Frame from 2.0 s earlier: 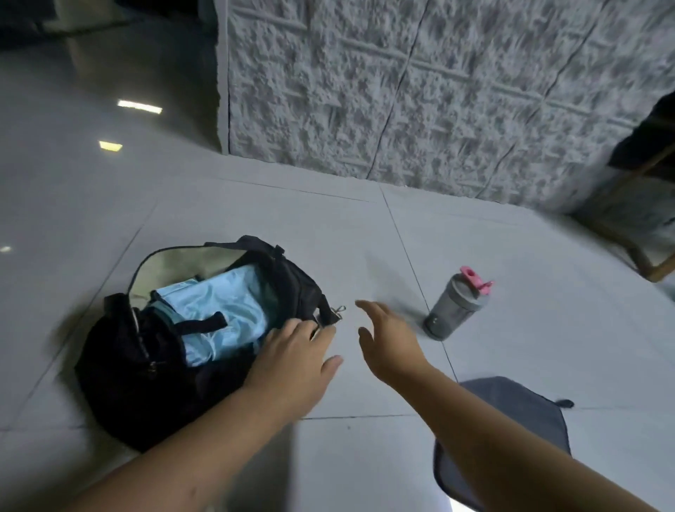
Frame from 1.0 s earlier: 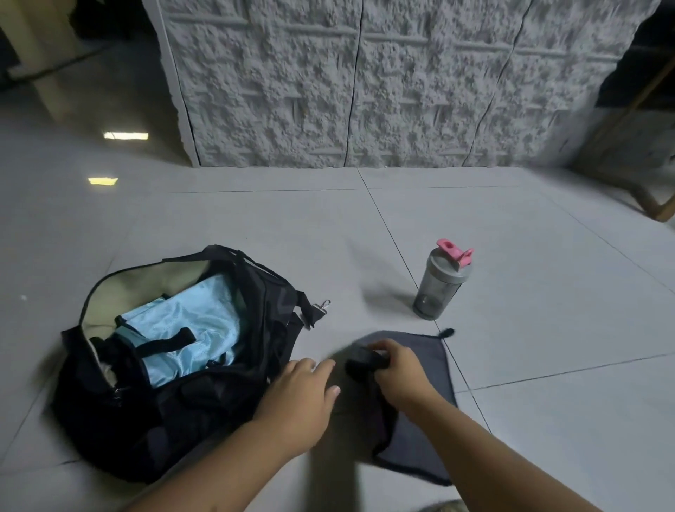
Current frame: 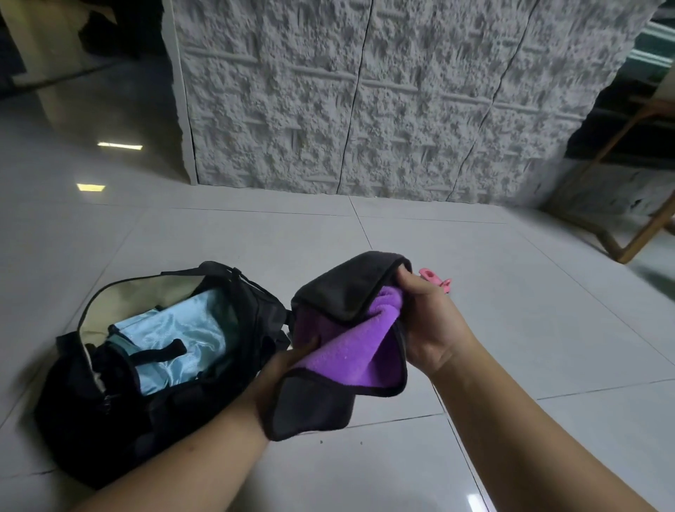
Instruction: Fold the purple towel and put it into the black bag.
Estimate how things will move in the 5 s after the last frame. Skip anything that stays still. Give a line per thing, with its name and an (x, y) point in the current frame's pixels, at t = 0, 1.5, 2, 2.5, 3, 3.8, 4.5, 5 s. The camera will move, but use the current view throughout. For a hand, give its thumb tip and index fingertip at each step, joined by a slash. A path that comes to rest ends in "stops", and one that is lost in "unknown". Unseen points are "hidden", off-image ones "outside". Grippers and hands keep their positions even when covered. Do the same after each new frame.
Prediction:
purple and gray towel: (343, 343) (337, 339) (344, 320) (345, 306) (340, 302) (333, 353) (329, 345) (252, 369)
left hand: (321, 342)/(336, 351) (261, 297)/(275, 303) (259, 277)/(274, 281) (272, 292)/(276, 271) (277, 295)/(274, 261) (327, 333)/(323, 303) (303, 328)/(303, 310) (272, 332)/(283, 311)
right hand: (389, 272)/(367, 277) (405, 325)/(401, 323) (423, 296)/(416, 289) (414, 302)/(410, 277) (391, 296)/(385, 297) (350, 294)/(322, 330) (357, 317)/(349, 322) (319, 351)/(315, 353)

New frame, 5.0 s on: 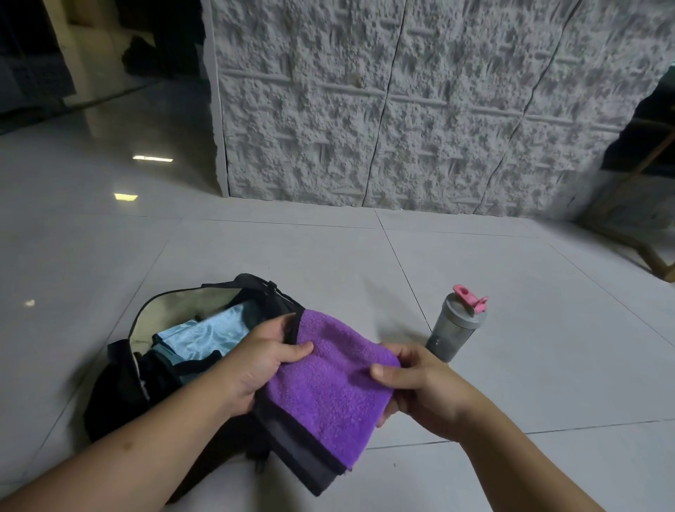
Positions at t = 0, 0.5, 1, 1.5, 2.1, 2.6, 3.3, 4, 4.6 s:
purple and gray towel: (325, 396) (279, 336) (207, 323) (224, 323) (250, 353) (306, 420) (330, 415) (347, 452) (339, 426)
black duffel bag: (190, 378) (190, 378) (190, 378) (190, 378) (229, 398) (287, 446) (313, 445) (304, 444) (306, 425)
left hand: (314, 349)/(323, 327) (259, 314)/(260, 299) (190, 337)/(167, 317) (205, 353)/(215, 332) (223, 373)/(254, 338) (271, 432)/(316, 397) (312, 415)/(327, 367) (317, 436)/(318, 372) (338, 418)/(325, 387)
right hand: (364, 371)/(358, 372) (316, 312)/(313, 327) (255, 319)/(245, 309) (239, 343)/(247, 328) (247, 378)/(277, 364) (323, 467)/(330, 443) (340, 431)/(341, 415) (336, 411)/(333, 415) (418, 325)/(414, 326)

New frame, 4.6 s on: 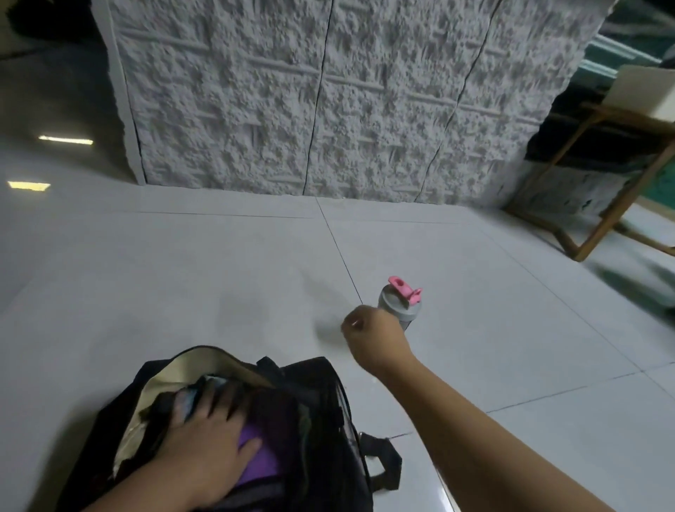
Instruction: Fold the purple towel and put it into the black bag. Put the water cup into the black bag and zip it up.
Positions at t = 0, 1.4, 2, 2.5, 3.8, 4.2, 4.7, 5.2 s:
purple and gray towel: (258, 449) (218, 408) (218, 408) (218, 408) (218, 408) (218, 408) (218, 408) (204, 456)
gray water cup with pink cap: (399, 306) (380, 317) (396, 379) (381, 392) (352, 413) (348, 415) (340, 401) (346, 426)
black duffel bag: (232, 443) (232, 443) (232, 443) (220, 446) (227, 469) (229, 469) (231, 489) outside
left hand: (258, 440)/(246, 402) (392, 280)/(401, 288) (413, 373)/(401, 348) (327, 460)/(326, 425) (311, 414)/(325, 412) (312, 420)/(303, 397) (311, 418)/(307, 394) (182, 434)/(199, 413)
right hand: (347, 324)/(345, 325) (388, 313)/(411, 281) (393, 374)/(447, 301) (391, 372)/(437, 344) (344, 436)/(370, 402) (340, 435)/(364, 402) (329, 416)/(340, 388) (196, 505)/(189, 487)

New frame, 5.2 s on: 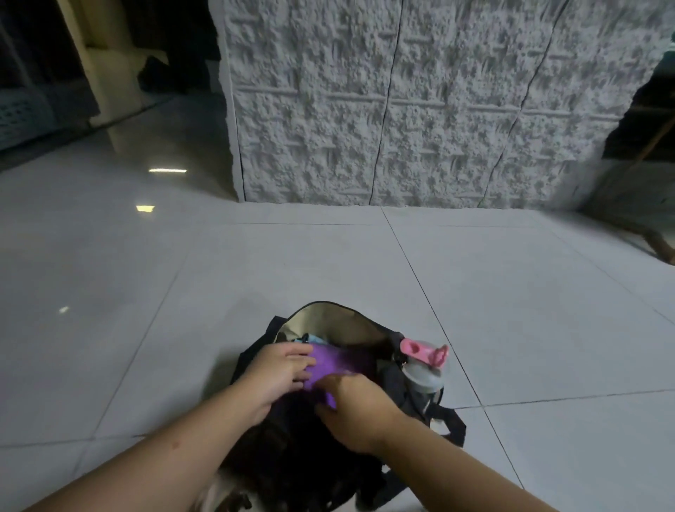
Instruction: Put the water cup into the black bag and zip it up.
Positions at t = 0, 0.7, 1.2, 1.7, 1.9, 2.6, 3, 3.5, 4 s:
purple and gray towel: (329, 368) (231, 366) (231, 366) (231, 366) (231, 366) (231, 366) (231, 366) hidden hidden
black duffel bag: (316, 417) (312, 402) (302, 400) (296, 397) (295, 398) (291, 398) (289, 398) (296, 400) (305, 404)
left hand: (306, 364)/(315, 353) (245, 377)/(255, 365) (258, 361)/(257, 363) (251, 357)/(236, 358) (251, 353)/(236, 358) (245, 347)/(241, 352) (235, 343)/(233, 350) (220, 345)/(222, 353) (272, 348)/(277, 334)
right hand: (322, 403)/(314, 396) (255, 394)/(259, 396) (258, 362)/(261, 365) (249, 361)/(252, 364) (256, 358)/(251, 358) (262, 340)/(268, 351) (288, 341)/(293, 347) (311, 348)/(319, 355) (322, 349)/(333, 357)

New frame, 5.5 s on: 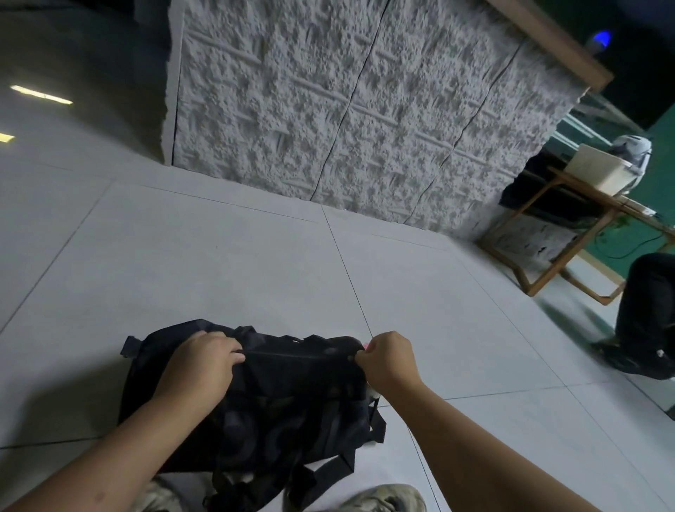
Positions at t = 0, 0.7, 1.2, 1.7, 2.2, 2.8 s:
left hand: (236, 356)/(235, 362) (233, 355)/(233, 361) (233, 352)/(228, 361) (225, 356)/(225, 364) (218, 357)/(220, 362) (229, 361)/(228, 355)
right hand: (365, 360)/(377, 362) (367, 349)/(386, 366) (370, 349)/(384, 376) (377, 368)/(380, 386) (369, 351)/(367, 374) (370, 352)/(367, 375)

